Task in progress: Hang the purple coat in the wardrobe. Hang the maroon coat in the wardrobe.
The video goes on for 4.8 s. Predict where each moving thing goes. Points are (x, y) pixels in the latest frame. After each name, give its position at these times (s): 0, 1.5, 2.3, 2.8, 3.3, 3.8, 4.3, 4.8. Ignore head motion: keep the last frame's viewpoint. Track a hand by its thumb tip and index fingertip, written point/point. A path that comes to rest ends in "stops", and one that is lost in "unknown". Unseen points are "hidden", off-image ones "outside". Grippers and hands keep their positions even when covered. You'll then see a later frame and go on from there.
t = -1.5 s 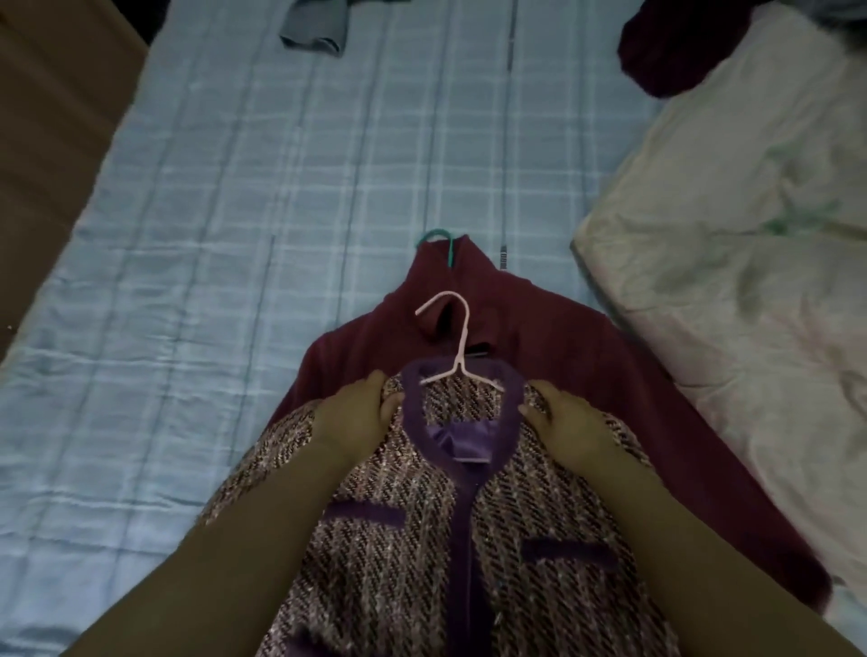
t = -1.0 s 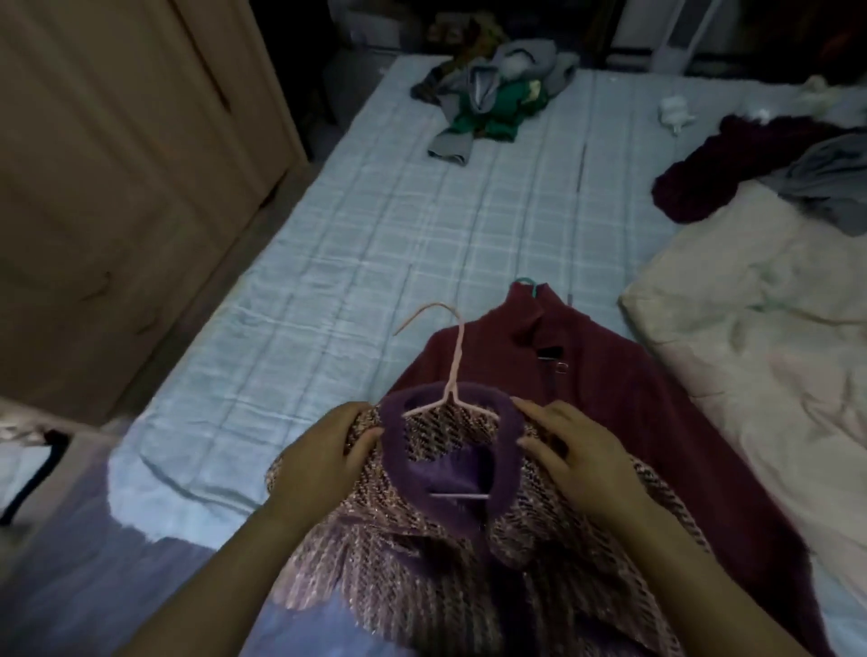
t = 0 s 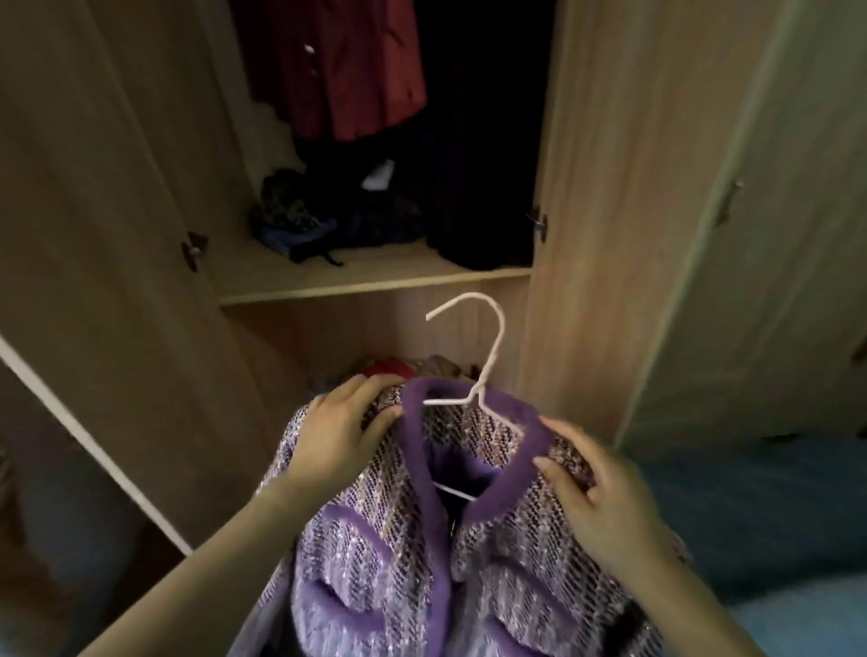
purple tweed coat on pink hanger: (440, 555) outside outside outside stops
left hand: (401, 404)/(403, 380) outside unknown
right hand: (536, 460)/(530, 423) outside outside (295, 12)/outside (324, 150)/(332, 138) (391, 347)/(415, 359) (478, 655)/outside unknown

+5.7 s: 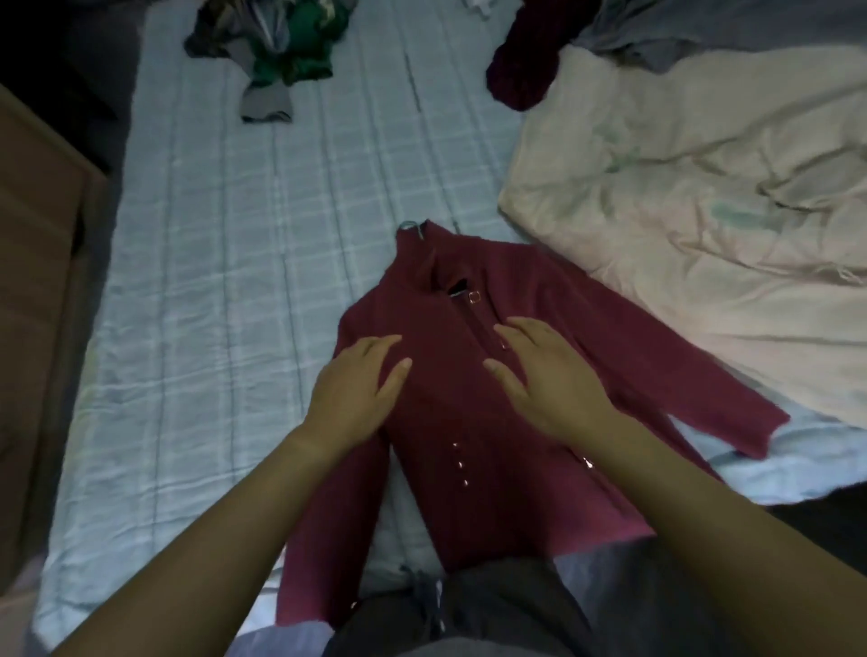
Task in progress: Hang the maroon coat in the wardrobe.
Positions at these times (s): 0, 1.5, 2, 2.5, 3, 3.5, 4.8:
maroon coat on teal hanger: (481, 400) (466, 438) outside outside hidden hidden hidden
left hand: (408, 361)/(398, 337) (320, 430)/(309, 410) outside unknown
right hand: (488, 359)/(500, 334) (444, 345)/(417, 313) outside unknown

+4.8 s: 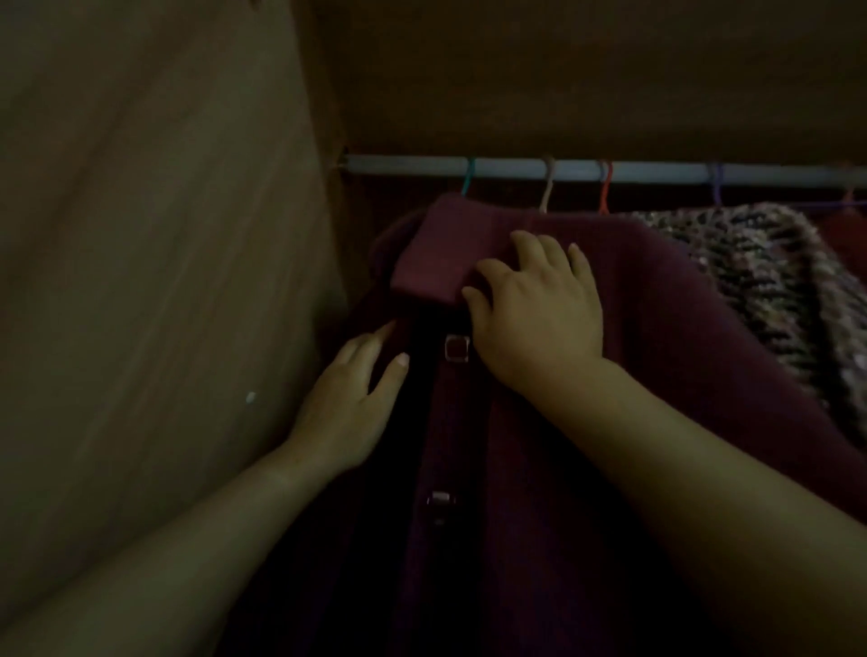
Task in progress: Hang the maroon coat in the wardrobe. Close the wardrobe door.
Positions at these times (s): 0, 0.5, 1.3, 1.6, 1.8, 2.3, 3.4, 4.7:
left hand: (404, 347)/(397, 312) outside unknown
right hand: (466, 283)/(478, 264) outside unknown

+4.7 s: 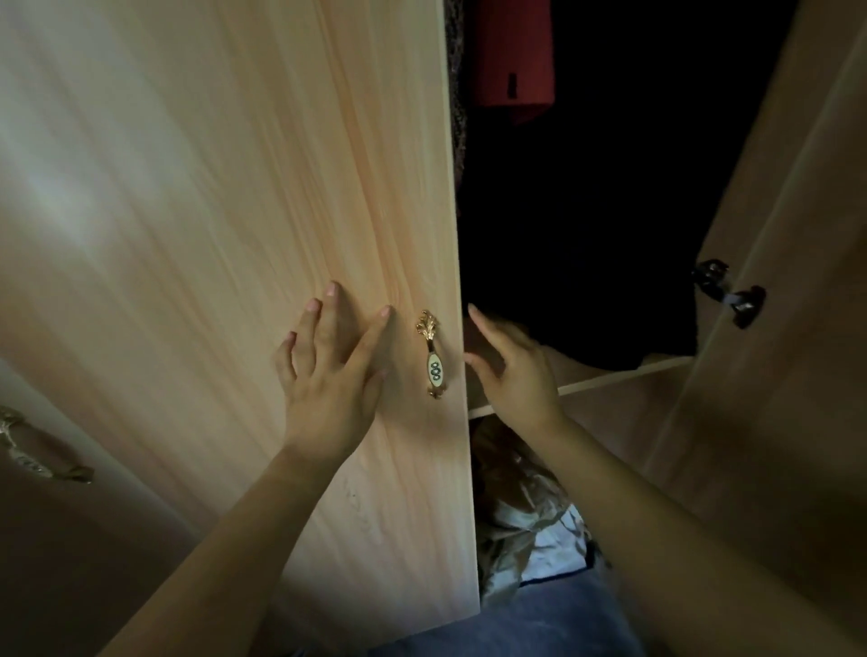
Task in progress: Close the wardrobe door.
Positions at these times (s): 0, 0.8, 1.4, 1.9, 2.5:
wooden wardrobe door with gold handle: (271, 298) (514, 552) stops
wooden wardrobe door with gold handle: (793, 366) (793, 366) (815, 323) (611, 318) (605, 280)
left hand: (374, 366)/(375, 308) outside outside outside/(731, 550) (502, 399)/(462, 346)
right hand: (468, 354)/(477, 301) outside outside (842, 570)/(849, 459) (545, 382)/(560, 312)

